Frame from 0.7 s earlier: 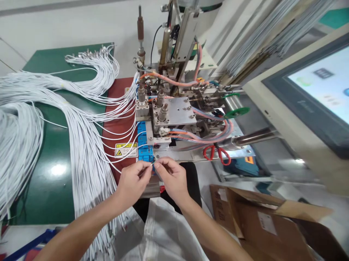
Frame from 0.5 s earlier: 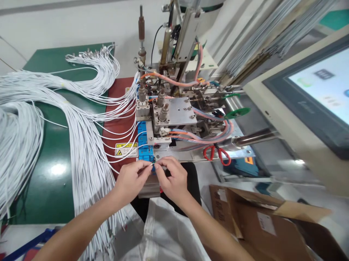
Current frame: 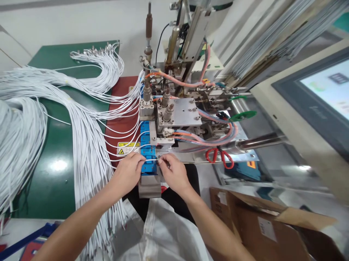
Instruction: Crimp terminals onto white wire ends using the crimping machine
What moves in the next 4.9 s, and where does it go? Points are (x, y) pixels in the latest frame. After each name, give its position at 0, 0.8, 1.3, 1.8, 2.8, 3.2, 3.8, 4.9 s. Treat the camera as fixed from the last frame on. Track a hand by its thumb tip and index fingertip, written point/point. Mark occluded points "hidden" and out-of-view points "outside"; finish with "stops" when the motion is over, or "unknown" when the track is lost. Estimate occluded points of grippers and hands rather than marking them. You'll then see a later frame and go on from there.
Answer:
white wire: (146, 161) (145, 160) (144, 157) (138, 150) stops
white wire: hidden hidden hidden hidden (156, 172) (155, 169) (153, 167) (151, 166)
left hand: (142, 160)/(146, 162) (139, 161)/(144, 162) (138, 163)/(144, 158) (124, 197)/(123, 206) (159, 173)/(161, 175) (156, 169)/(161, 172) (156, 168)/(157, 170) (154, 167)/(154, 170)
right hand: (161, 160)/(159, 164) (159, 155)/(160, 165) (169, 152)/(166, 161) (180, 155)/(175, 166) (166, 168)/(162, 172) (165, 168)/(162, 169) (162, 166)/(161, 170) (160, 165)/(159, 169)

